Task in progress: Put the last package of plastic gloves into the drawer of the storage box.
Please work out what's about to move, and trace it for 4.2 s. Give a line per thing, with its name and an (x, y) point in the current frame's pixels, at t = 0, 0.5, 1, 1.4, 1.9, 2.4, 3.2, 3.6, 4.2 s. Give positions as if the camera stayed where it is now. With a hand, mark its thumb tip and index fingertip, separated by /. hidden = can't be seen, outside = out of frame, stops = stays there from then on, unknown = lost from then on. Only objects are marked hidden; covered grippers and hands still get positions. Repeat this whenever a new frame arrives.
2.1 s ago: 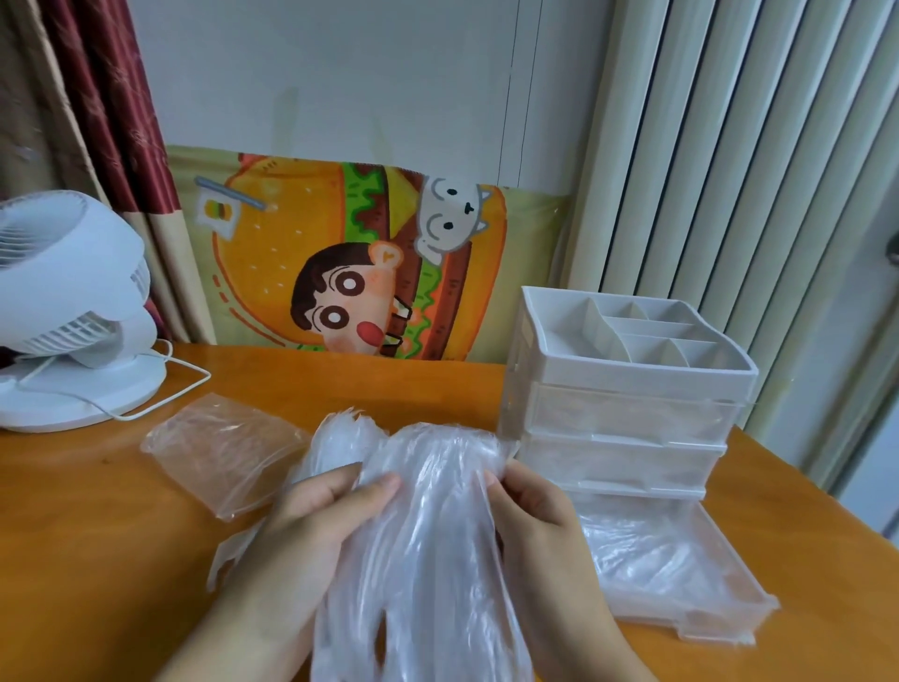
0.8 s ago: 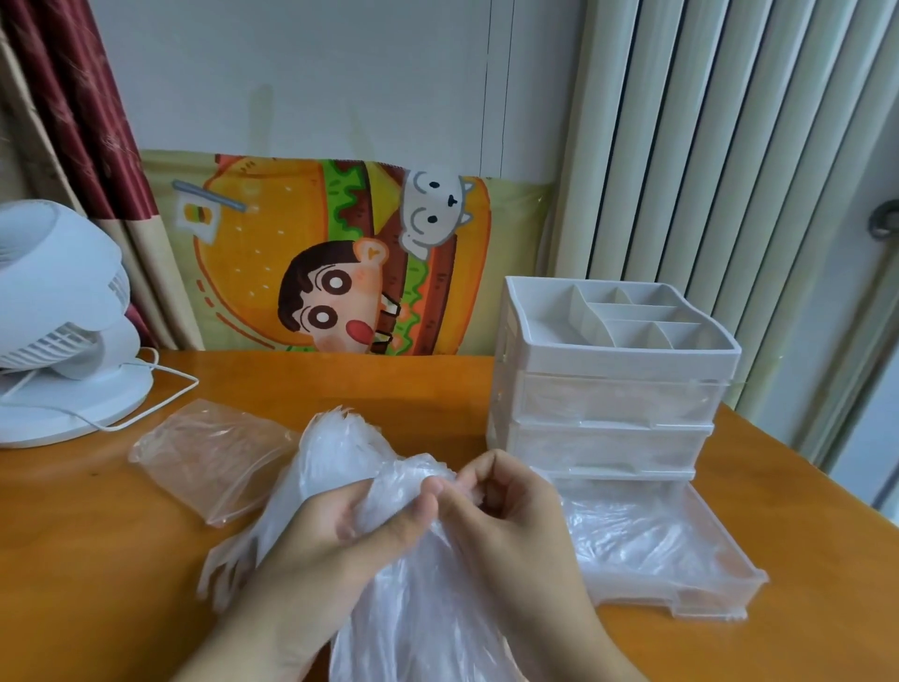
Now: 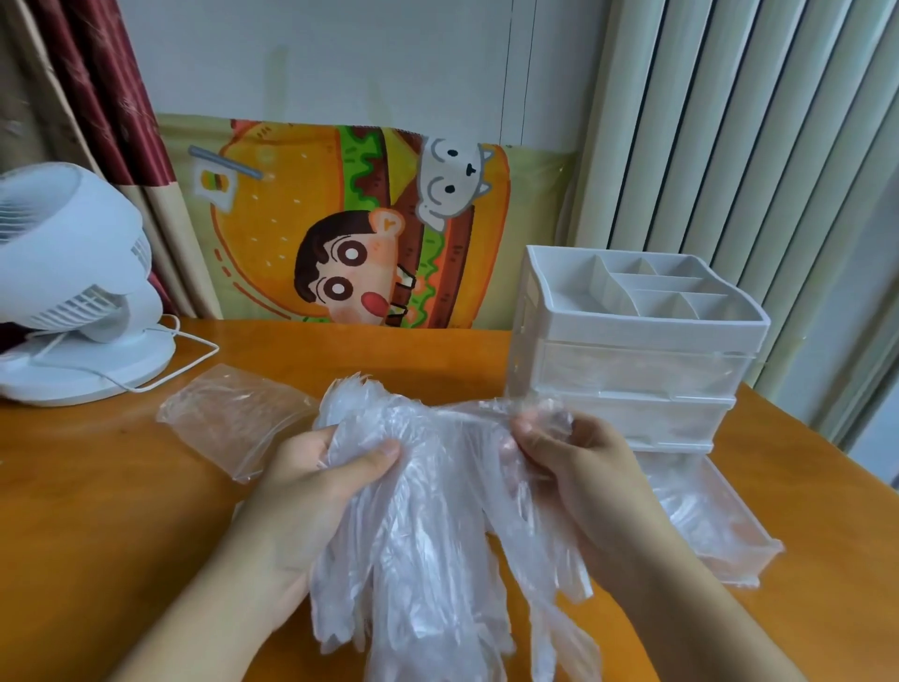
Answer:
bunch of clear plastic gloves: (442, 520) (437, 546) (436, 527) (444, 515) (450, 528) (441, 507) (465, 510) (531, 448) (457, 482)
bunch of clear plastic gloves: hidden hidden hidden hidden hidden hidden (353, 534) (347, 665) (347, 665)
left hand: (400, 452)/(409, 444) (353, 406)/(383, 425) (403, 460)/(418, 438) (413, 457)/(414, 418) (424, 460)/(384, 433) (406, 430)/(330, 369) (379, 421)/(368, 443) (375, 398)/(378, 358) (427, 438)/(439, 456)
right hand: (516, 428)/(505, 435) (488, 450)/(490, 478) (481, 426)/(492, 445) (483, 451)/(465, 448) (476, 446)/(466, 445) (482, 441)/(477, 442) (498, 435)/(471, 427) (588, 401)/(575, 384) (488, 415)/(479, 424)

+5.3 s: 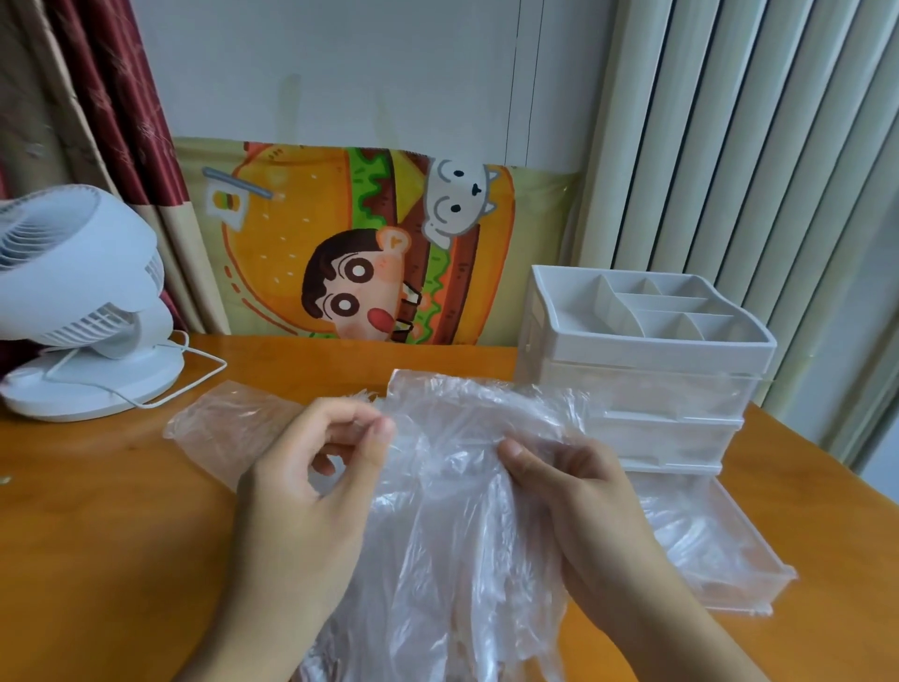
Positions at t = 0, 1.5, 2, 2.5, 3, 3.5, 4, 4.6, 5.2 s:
bunch of clear plastic gloves: (457, 513) (451, 542) (451, 541) (460, 535) (467, 521) (650, 416) (618, 457) (657, 516) (654, 533)
left hand: (394, 429)/(388, 428) (366, 418)/(394, 433) (375, 424)/(356, 487) (415, 451)/(435, 463) (443, 449)/(445, 429) (565, 453)/(602, 445) (744, 634)/(688, 537) (645, 526)/(615, 498) (650, 545)/(617, 534)
right hand: (509, 448)/(484, 453) (465, 481)/(484, 472) (472, 497)/(477, 490) (493, 448)/(491, 480) (512, 436)/(495, 462) (693, 286)/(587, 381) (673, 412)/(683, 441) (729, 498)/(735, 515) (724, 506)/(692, 494)

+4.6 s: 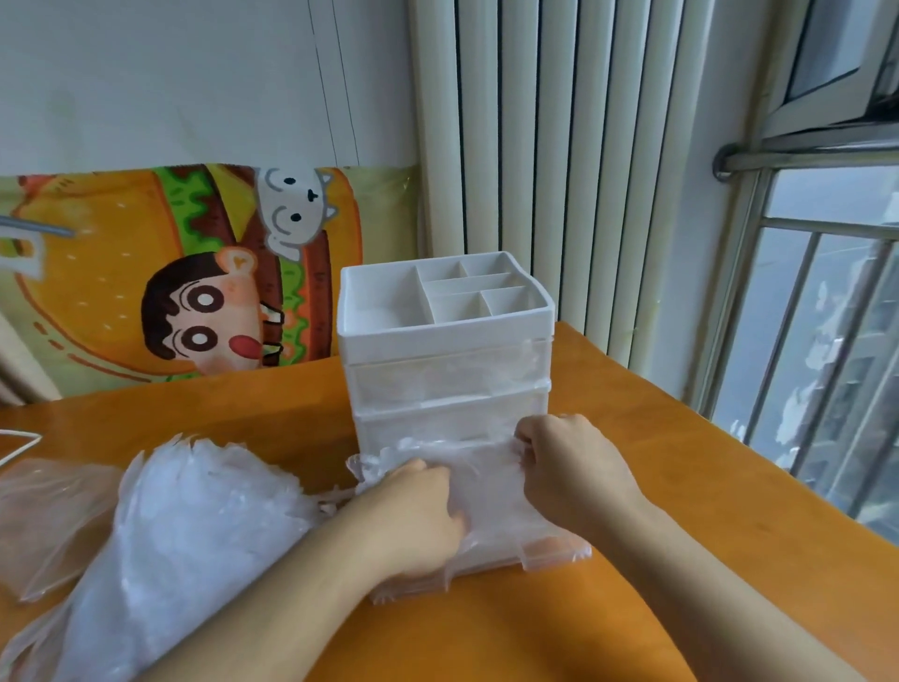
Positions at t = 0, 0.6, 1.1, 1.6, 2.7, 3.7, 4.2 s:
bunch of clear plastic gloves: (480, 492) (476, 509) (470, 514) (433, 534) (344, 553) stops
bunch of clear plastic gloves: outside outside outside outside outside (258, 549) (261, 566)
left hand: (469, 505)/(453, 483) (482, 521)/(459, 517) (454, 535)/(441, 523) (439, 500)/(426, 503) (100, 539)/(134, 529) (130, 519)/(161, 544) (106, 544)/(137, 555)
right hand: (547, 456)/(544, 473) (530, 468)/(505, 463) (486, 523)/(487, 457) (485, 517)/(440, 461) (339, 531)/(360, 572) (188, 516)/(152, 538) (164, 534)/(185, 501)

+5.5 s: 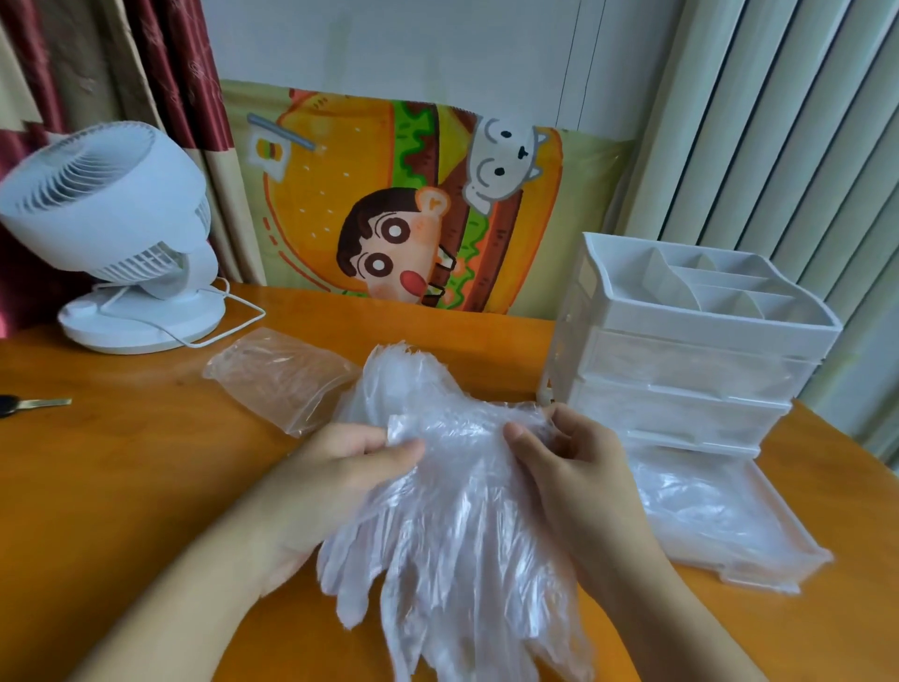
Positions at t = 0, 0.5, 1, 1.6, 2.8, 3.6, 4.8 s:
bunch of clear plastic gloves: (464, 527) (488, 504) (482, 470) (444, 455) (418, 474) (463, 528) (538, 489)
left hand: (430, 432)/(427, 471) (432, 499)/(411, 513) (372, 413)/(396, 432) (374, 414)/(387, 436) (370, 402)/(361, 442) (426, 449)/(433, 479) (601, 615)/(597, 628)
right hand: (504, 420)/(529, 455) (546, 406)/(542, 431) (563, 399)/(556, 426) (520, 412)/(501, 418) (497, 505)/(512, 507) (530, 430)/(532, 451) (563, 452)/(585, 473)

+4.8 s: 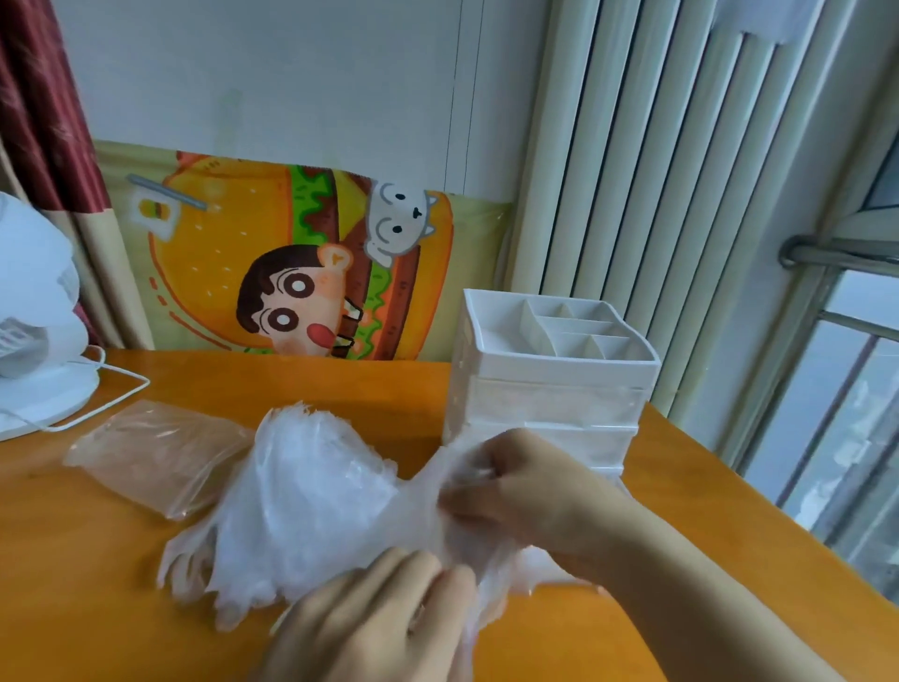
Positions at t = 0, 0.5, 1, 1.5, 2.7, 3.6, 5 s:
bunch of clear plastic gloves: (442, 534) (645, 487) (653, 508) (652, 518) (656, 532) (607, 513) (469, 513)
left hand: (466, 653)/(461, 667) (588, 489)/(590, 479) (576, 526)/(544, 490) (560, 531)/(513, 482) (562, 528)/(576, 542) (530, 534)/(511, 525) (519, 611)/(503, 614)
right hand: (444, 499)/(464, 517) (588, 477)/(615, 499) (610, 487)/(614, 498) (617, 488)/(627, 479) (567, 540)/(566, 535) (569, 546)/(570, 512) (492, 499)/(463, 488)

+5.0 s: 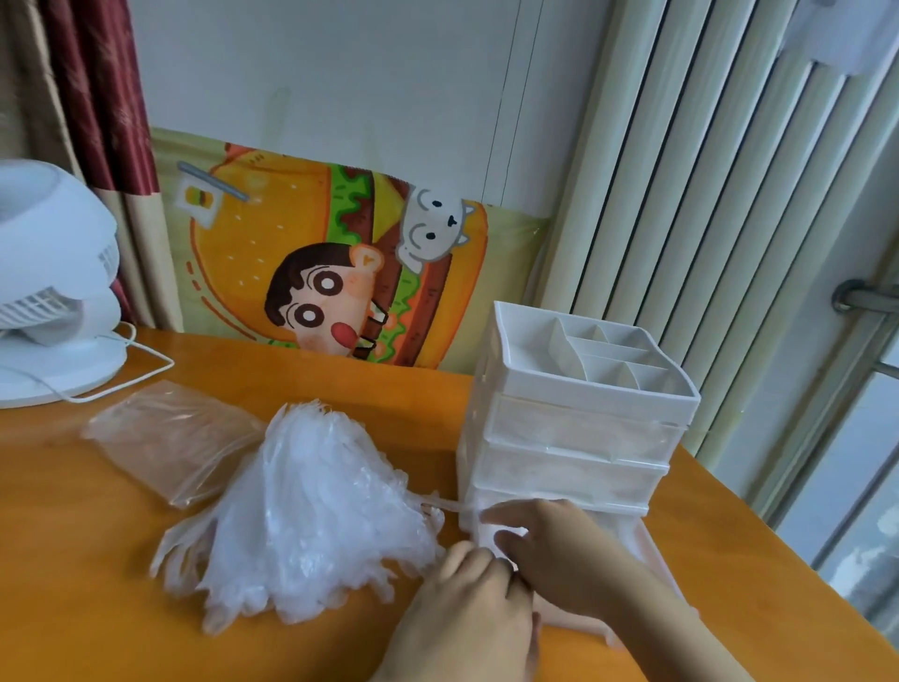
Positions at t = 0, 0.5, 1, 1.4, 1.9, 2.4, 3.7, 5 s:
bunch of clear plastic gloves: hidden hidden (292, 504) (283, 503) (275, 464) (315, 513) (328, 550) (325, 541)
left hand: (520, 657)/(502, 657) (484, 539)/(510, 533) (269, 464)/(279, 471) (271, 460)/(277, 474) (226, 427)/(263, 417) (276, 449)/(280, 470) (327, 529)/(334, 485) (304, 450)/(330, 447)
right hand: (502, 527)/(472, 510) (529, 507)/(498, 501) (302, 578)/(286, 519) (307, 536)/(303, 510) (296, 507)/(330, 447) (374, 471)/(372, 476) (425, 446)/(393, 473) (396, 483)/(403, 474)

